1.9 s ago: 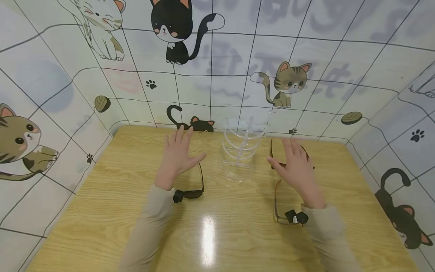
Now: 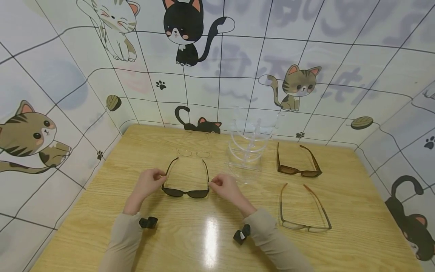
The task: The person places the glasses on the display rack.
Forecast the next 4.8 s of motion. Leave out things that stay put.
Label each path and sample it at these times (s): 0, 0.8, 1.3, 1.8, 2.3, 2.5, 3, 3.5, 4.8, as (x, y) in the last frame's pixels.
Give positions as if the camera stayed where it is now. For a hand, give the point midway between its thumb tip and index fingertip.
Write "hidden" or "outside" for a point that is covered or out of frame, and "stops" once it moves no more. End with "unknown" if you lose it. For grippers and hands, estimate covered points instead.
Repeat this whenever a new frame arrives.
black sunglasses: (186, 193) (187, 193) (201, 193) (215, 195) (229, 195) (233, 194) (245, 183) (248, 169) (246, 163)
left hand: (169, 177) (170, 176) (184, 175) (197, 174) (211, 175) (215, 174) (226, 164) (229, 155) (229, 152)
right hand: (212, 184) (213, 187) (229, 189) (242, 192) (256, 193) (261, 192) (270, 180) (273, 165) (270, 160)

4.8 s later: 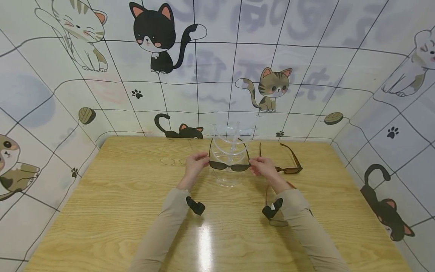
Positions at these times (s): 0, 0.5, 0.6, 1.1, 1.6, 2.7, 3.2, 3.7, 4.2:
left hand: (211, 156) (209, 156) (208, 156) (204, 157) (197, 160) (178, 164) (166, 165) (159, 160) (160, 157)
right hand: (253, 160) (255, 160) (256, 160) (258, 163) (248, 166) (216, 171) (203, 169) (196, 161) (195, 157)

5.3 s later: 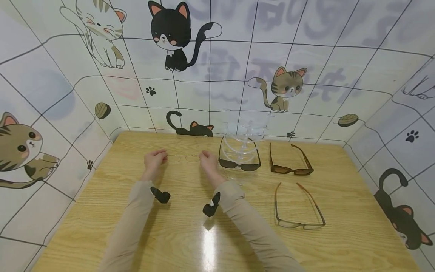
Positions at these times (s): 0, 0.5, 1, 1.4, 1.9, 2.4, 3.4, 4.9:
thin gold-framed glasses: (184, 157) (181, 164) (179, 172) (183, 179) (195, 186) (210, 190) (233, 184) (240, 155)
left hand: (168, 152) (164, 156) (163, 161) (164, 167) (176, 173) (191, 176) (214, 170) (223, 145)
right hand: (204, 152) (200, 157) (200, 164) (207, 170) (221, 177) (237, 181) (259, 177) (264, 148)

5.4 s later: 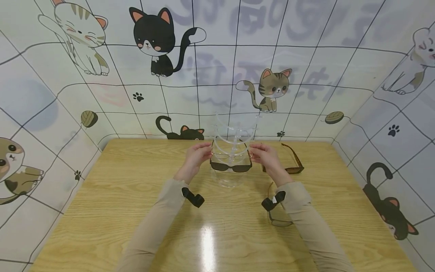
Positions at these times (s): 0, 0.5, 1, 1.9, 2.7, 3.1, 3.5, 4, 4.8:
left hand: (214, 146) (215, 148) (215, 148) (210, 153) (222, 166) (231, 174) (243, 180) (255, 188) (272, 201)
right hand: (253, 147) (254, 149) (254, 149) (263, 155) (271, 168) (280, 174) (289, 180) (297, 188) (312, 196)

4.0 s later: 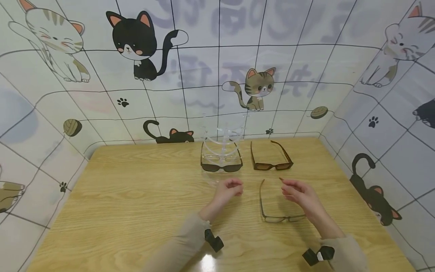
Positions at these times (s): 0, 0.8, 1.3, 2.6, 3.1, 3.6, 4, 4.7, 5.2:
gray glasses with orange temples: (285, 218) (285, 218) (285, 218) (286, 217) (286, 216) (283, 211) (282, 206) (276, 198) (272, 194)
left hand: (245, 187) (263, 198) (263, 201) (264, 201) (264, 200) (262, 194) (259, 188) (252, 178) (247, 174)
right hand: (286, 184) (301, 191) (306, 194) (307, 203) (307, 201) (303, 196) (303, 191) (299, 183) (295, 178)

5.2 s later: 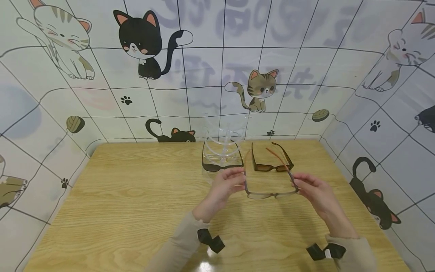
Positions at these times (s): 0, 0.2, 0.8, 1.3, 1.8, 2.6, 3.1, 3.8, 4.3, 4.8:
gray glasses with orange temples: (273, 194) (271, 193) (260, 190) (249, 188) (239, 182) (228, 164) (227, 151) (226, 145) stops
left hand: (248, 175) (246, 173) (235, 170) (224, 170) (215, 165) (205, 147) (205, 138) stops
right hand: (296, 179) (293, 177) (284, 172) (272, 170) (263, 165) (255, 149) (253, 137) stops

